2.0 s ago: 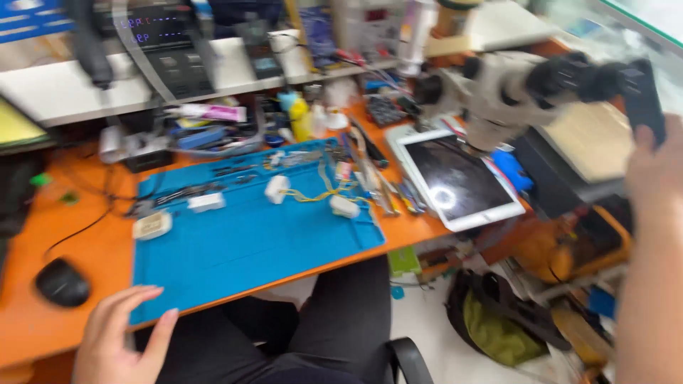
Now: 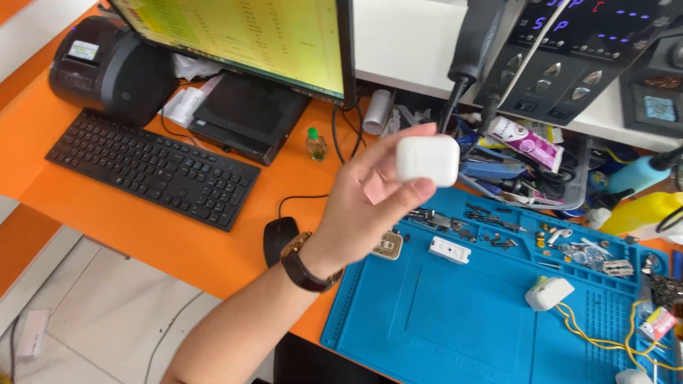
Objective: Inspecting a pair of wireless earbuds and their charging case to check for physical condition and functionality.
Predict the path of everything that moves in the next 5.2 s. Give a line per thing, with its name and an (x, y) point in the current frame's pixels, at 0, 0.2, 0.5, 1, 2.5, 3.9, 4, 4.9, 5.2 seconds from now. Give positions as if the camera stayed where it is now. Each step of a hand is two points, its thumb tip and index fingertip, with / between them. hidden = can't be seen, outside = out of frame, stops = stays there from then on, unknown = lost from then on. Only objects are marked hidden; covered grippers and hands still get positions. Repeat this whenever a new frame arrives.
white earbud charging case: (428, 161) (460, 190) (489, 255) (505, 272) (494, 270) (493, 270) (493, 270) (500, 276) (499, 267)
white wireless earbud: hidden hidden hidden (516, 280) (510, 296) (536, 291) (535, 290) (517, 286) (511, 279)
left hand: (428, 187)/(430, 130) (463, 199)/(449, 138) (491, 279)/(501, 201) (500, 300)/(495, 218) (495, 287)/(506, 257) (495, 288)/(499, 263) (494, 287)/(497, 261) (494, 301)/(498, 247) (487, 282)/(495, 243)

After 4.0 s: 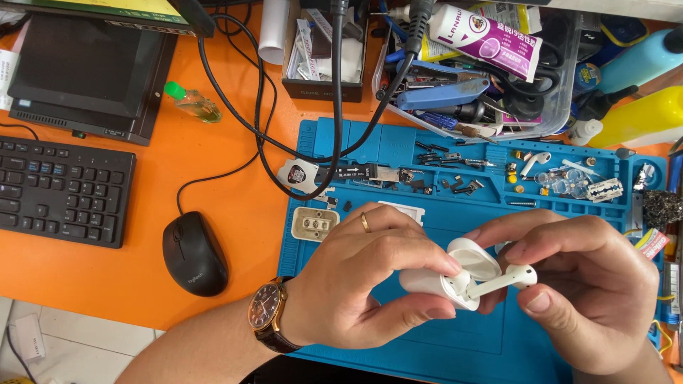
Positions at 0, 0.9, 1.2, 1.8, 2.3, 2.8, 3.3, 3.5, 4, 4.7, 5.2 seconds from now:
white earbud charging case: (443, 281) (457, 269) (453, 268) (432, 295) (434, 295) (457, 277) (469, 265) stops
white wireless earbud: (507, 279) (481, 282) (470, 286) (448, 313) (449, 314) (474, 297) (481, 281) stops
white wireless earbud: (460, 281) (458, 281) (454, 265) (451, 287) (452, 287) (459, 279) (455, 274) stops
left hand: (445, 312)/(449, 263) (452, 302)/(451, 234) (438, 291)/(446, 230) (428, 267)/(465, 225) (425, 269)/(460, 227) (436, 291)/(435, 228) (436, 283)/(422, 221) (434, 281)/(422, 218) (433, 282)/(418, 225) (434, 285)/(426, 227) (433, 289)/(428, 230)
right hand: (525, 289)/(517, 256) (518, 289)/(505, 260) (525, 295)/(513, 259) (455, 298)/(445, 266) (459, 297)/(450, 273) (510, 289)/(488, 241) (497, 267)/(475, 230) (476, 269)/(469, 228) (470, 272)/(467, 232) stops

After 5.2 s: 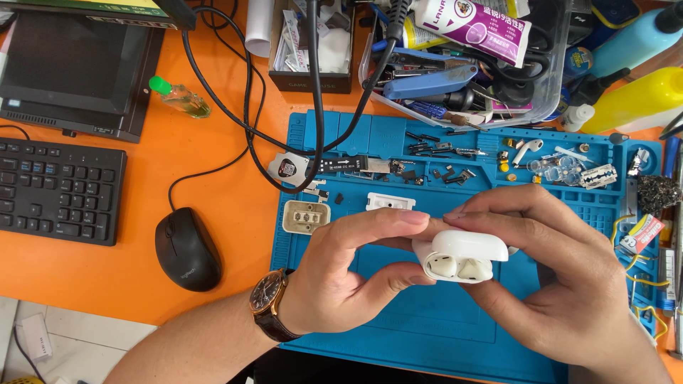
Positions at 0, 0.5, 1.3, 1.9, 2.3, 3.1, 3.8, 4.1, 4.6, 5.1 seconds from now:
white earbud charging case: (459, 255) (460, 255) (459, 254) (461, 252) (461, 253) (462, 253) (462, 253) (432, 248) (415, 246) (412, 244)
white wireless earbud: (471, 271) (471, 271) (471, 269) (473, 267) (473, 268) (473, 268) (473, 268) (438, 267) (438, 262) (489, 260)
white wireless earbud: (443, 266) (444, 266) (444, 264) (444, 263) (445, 263) (446, 264) (445, 265) (423, 244) (433, 238) (425, 236)
left hand: (424, 278)/(417, 219) (424, 280)/(415, 219) (425, 279)/(416, 219) (427, 276)/(424, 223) (426, 277)/(421, 227) (427, 278)/(425, 229) (428, 278)/(423, 226) (399, 252)/(402, 203) (402, 247)/(413, 190) (392, 245)/(394, 179)
right hand: (462, 262)/(452, 222) (461, 262)/(453, 221) (462, 262)/(452, 219) (461, 259)/(455, 221) (462, 260)/(451, 220) (463, 260)/(451, 224) (462, 261)/(450, 225) (475, 289)/(508, 228) (436, 280)/(452, 253) (518, 270)/(519, 234)

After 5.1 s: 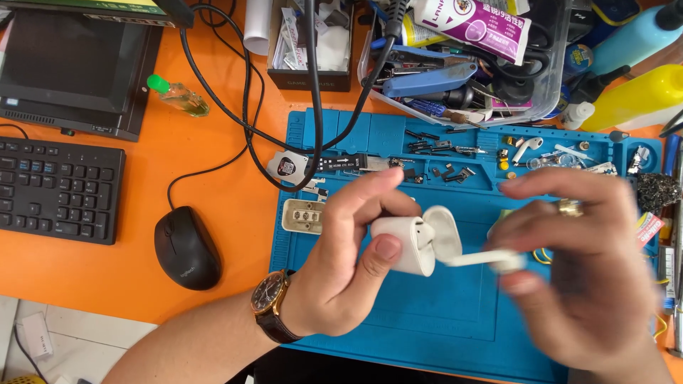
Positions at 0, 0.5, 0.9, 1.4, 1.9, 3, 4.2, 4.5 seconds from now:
white earbud charging case: (412, 243) (440, 247) (459, 250) stops
white wireless earbud: (489, 259) (574, 231) (542, 241) (527, 241) (529, 241) (521, 240) stops
white wireless earbud: (425, 235) (432, 250) (441, 254) (439, 256) (442, 259) stops
left hand: (391, 244)/(394, 178) (419, 267)/(417, 206) (432, 265)/(441, 222) (432, 267)/(442, 228) (435, 272)/(446, 232) stops
right hand: (517, 269)/(518, 233) (599, 241)/(589, 206) (577, 250)/(575, 217) (557, 248)/(555, 216) (558, 252)/(555, 219) (546, 252)/(543, 219) (545, 254)/(538, 222) (543, 252)/(536, 220)

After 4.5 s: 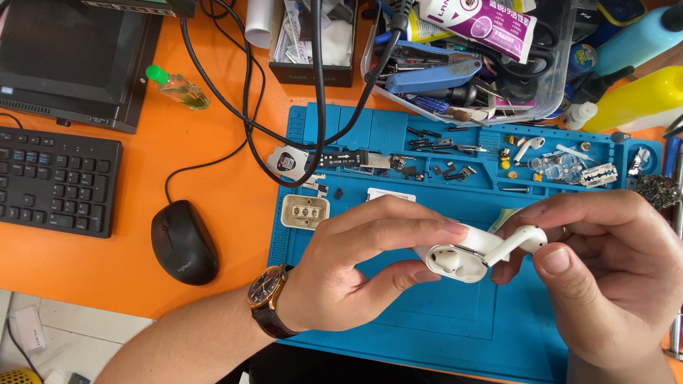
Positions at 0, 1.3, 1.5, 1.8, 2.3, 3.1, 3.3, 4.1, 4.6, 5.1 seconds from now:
white earbud charging case: (459, 254) (456, 243) (454, 242) (451, 240) (466, 255) (458, 243) (479, 238) (489, 242) (488, 243) (483, 250)
white wireless earbud: (518, 242) (522, 262) (516, 318) (475, 295) hidden hidden hidden hidden hidden hidden
white wireless earbud: (447, 260) (440, 256) (439, 256) (438, 254) (454, 265) (434, 260) (402, 225) (412, 206) (413, 212) (397, 208)
left hand: (437, 271)/(451, 232) (433, 265)/(443, 238) (431, 262)/(443, 239) (431, 266)/(443, 233) (443, 282)/(457, 257) (429, 262)/(439, 244) (389, 242)/(390, 212) (412, 226)/(402, 202) (413, 225)/(415, 199) (400, 216)/(423, 216)
right hand: (545, 251)/(538, 219) (554, 269)/(558, 239) (532, 296)/(512, 286) (465, 270)/(459, 253) (448, 268)/(453, 239) (464, 254)/(455, 236) (467, 257)/(465, 229) (469, 263)/(470, 228) (467, 262)/(468, 230) (460, 274)/(458, 243)

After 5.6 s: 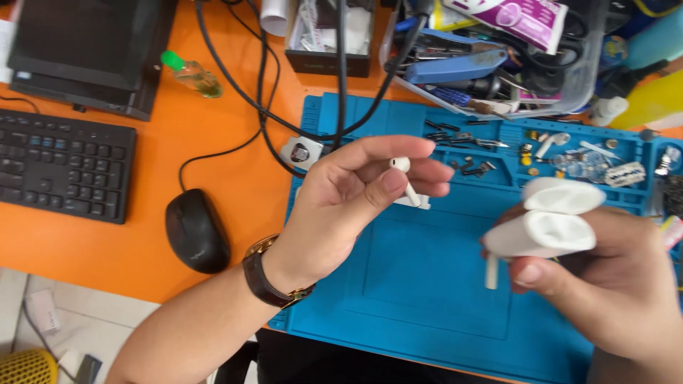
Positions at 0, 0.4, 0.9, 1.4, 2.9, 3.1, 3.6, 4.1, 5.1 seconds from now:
white earbud charging case: (544, 226) (543, 226) (543, 224) (542, 223) (516, 231) (496, 245) (436, 186) (377, 141) (375, 153)
white wireless earbud: (492, 271) (493, 264) (492, 263) (488, 265) (472, 270) hidden hidden hidden (515, 237)
white wireless earbud: (404, 178) (390, 192) (399, 210) (400, 215) (399, 196) (419, 222) (382, 195) (370, 191) hidden
left hand: (398, 180)/(429, 149) (372, 193)/(418, 153) (383, 210)/(436, 158) (375, 216)/(408, 97) (399, 204)/(441, 191) (442, 263)/(467, 223) (414, 200)/(427, 184) (345, 141)/(438, 143) (340, 162)/(397, 146)
right hand: (512, 266)/(493, 240) (511, 254)/(502, 253) (509, 258)/(506, 232) (508, 258)/(511, 221) (487, 268)/(476, 239) (475, 281)/(465, 246) (464, 256)/(451, 236) (454, 214)/(455, 192) (517, 237)/(520, 213)

